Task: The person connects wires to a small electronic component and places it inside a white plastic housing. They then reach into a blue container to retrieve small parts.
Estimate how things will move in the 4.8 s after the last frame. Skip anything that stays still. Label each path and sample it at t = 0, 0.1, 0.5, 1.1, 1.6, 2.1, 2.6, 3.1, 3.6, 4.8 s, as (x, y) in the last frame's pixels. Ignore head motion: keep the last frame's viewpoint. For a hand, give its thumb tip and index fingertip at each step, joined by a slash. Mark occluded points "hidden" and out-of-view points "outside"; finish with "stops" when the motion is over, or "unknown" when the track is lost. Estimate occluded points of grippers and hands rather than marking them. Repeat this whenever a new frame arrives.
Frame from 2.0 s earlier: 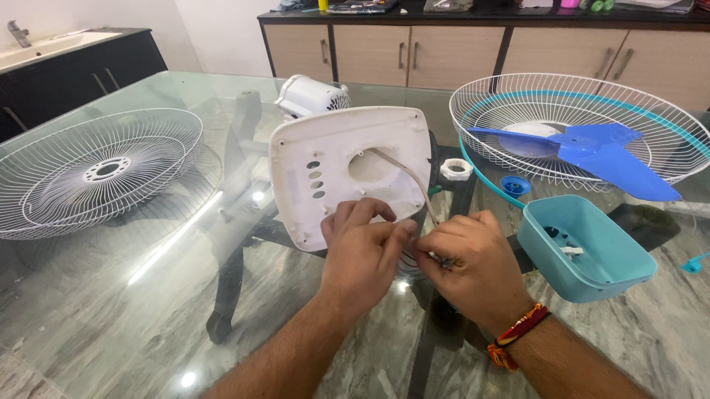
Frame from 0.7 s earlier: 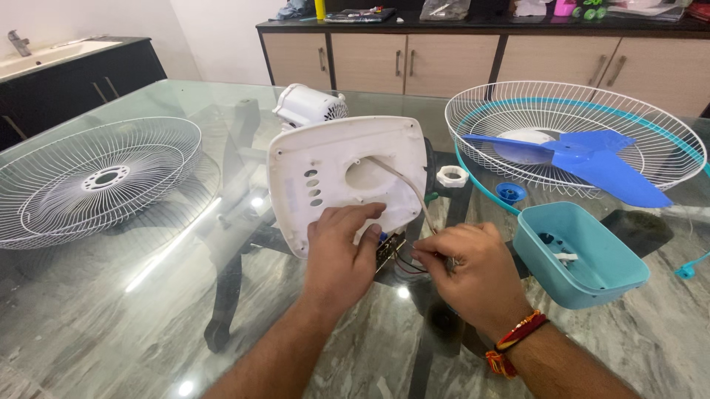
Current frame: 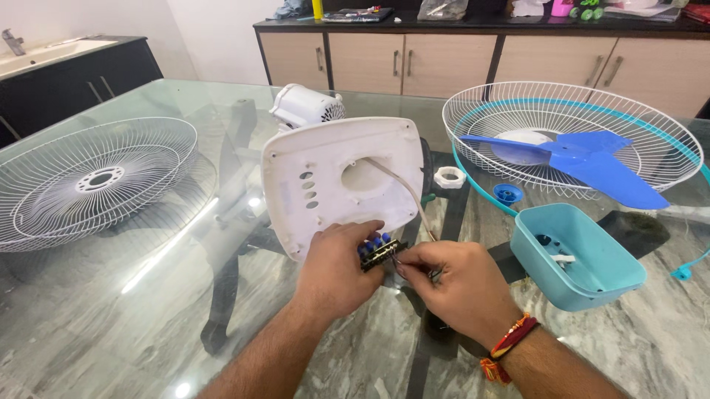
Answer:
left hand: (376, 269)/(378, 224) (377, 264)/(376, 222) (377, 259)/(382, 210) (387, 262)/(386, 220) (391, 265)/(386, 225) (392, 263)/(386, 225) (377, 266)/(384, 225) (396, 253)/(403, 242) (394, 249)/(395, 248) (394, 247)/(402, 243)
right hand: (403, 271)/(401, 261) (404, 268)/(403, 258) (408, 268)/(410, 265) (407, 262)/(404, 252) (406, 266)/(402, 256) (406, 267)/(403, 257) (412, 258)/(406, 248) (416, 256)/(409, 250) (414, 256)/(409, 247) (411, 256)/(422, 247)

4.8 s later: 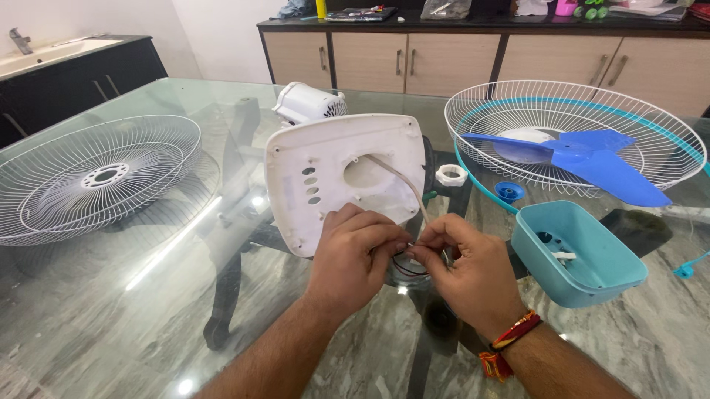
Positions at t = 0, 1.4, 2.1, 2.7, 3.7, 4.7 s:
left hand: (396, 243)/(403, 239) (375, 274)/(373, 231) (389, 258)/(392, 233) stops
right hand: (412, 253)/(423, 244) (413, 259)/(409, 248) (404, 256)/(403, 246) (407, 255)/(406, 243) stops

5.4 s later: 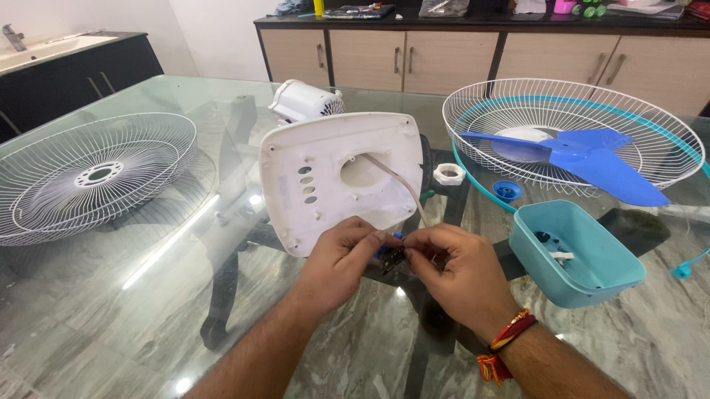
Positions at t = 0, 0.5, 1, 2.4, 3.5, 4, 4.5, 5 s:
black switch module with blue buttons: (389, 255) (392, 271) (394, 271) (389, 253) (387, 252) (392, 250) (394, 255) (387, 240)
left hand: (380, 237)/(397, 243) (390, 251)/(391, 251) (390, 254)/(391, 256) (395, 266)/(402, 248) (397, 268)/(395, 255) (397, 269)/(398, 254) (400, 274)/(404, 260) (386, 259)/(385, 249)
right hand: (409, 256)/(407, 245) (408, 260)/(403, 253) (410, 264)/(409, 256) (414, 258)/(410, 243) (408, 260)/(412, 252) (409, 262)/(410, 251) (410, 268)/(417, 259) (432, 239)/(427, 230)

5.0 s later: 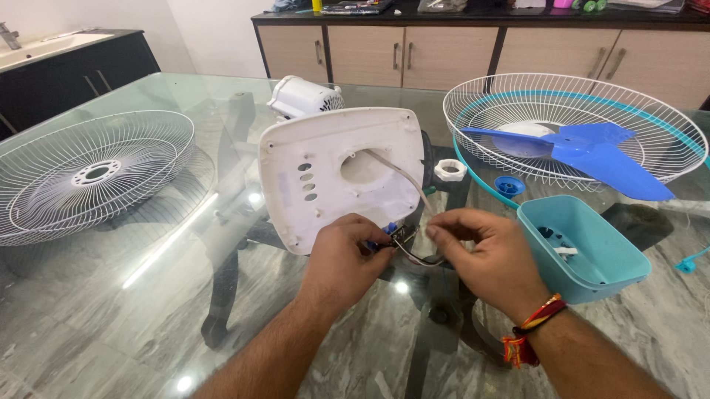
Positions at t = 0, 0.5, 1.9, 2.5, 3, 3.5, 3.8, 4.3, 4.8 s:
left hand: (388, 254)/(386, 245) (389, 251)/(382, 242) (390, 250)/(383, 240) (401, 249)/(404, 236) (392, 232)/(392, 235) (395, 246)/(399, 242) (377, 231)/(377, 227) (388, 260)/(385, 227) (398, 263)/(393, 238)
right hand: (433, 234)/(428, 225) (450, 282)/(409, 279) (416, 245)/(410, 237) (416, 253)/(411, 246) (414, 255)/(413, 247) (418, 254)/(416, 247) (427, 240)/(425, 234) (424, 240)/(422, 235) (418, 247)/(417, 239)

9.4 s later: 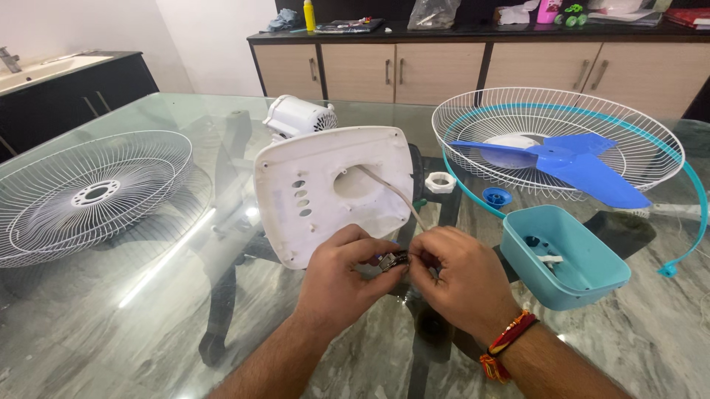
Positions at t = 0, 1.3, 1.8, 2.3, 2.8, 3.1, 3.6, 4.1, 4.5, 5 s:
black switch module with blue buttons: (392, 260) (373, 245) (370, 251) (376, 262) (382, 274) (370, 264) (360, 262) (367, 266) (368, 263) (366, 257)
grey sleeved cable with colored wires: (416, 213) (420, 221) (419, 223) (412, 223) (404, 223) (404, 222) (404, 221) (409, 222) (408, 216) (409, 222)
left hand: (400, 273)/(395, 249) (376, 271)/(367, 248) (382, 267)/(374, 238) (407, 279)/(411, 245) (405, 274)/(401, 268) (390, 259)/(392, 241) (387, 249)/(384, 250) (393, 254)/(391, 254) (397, 253)/(394, 251) (352, 242)/(352, 234)
right hand: (412, 260)/(418, 257) (462, 286)/(457, 263) (439, 263)/(425, 262) (416, 252)/(422, 226) (411, 242)/(408, 238) (406, 251)/(397, 245) (404, 255)/(404, 229) (427, 235)/(415, 235) (397, 261)/(401, 249) (421, 241)/(413, 233)

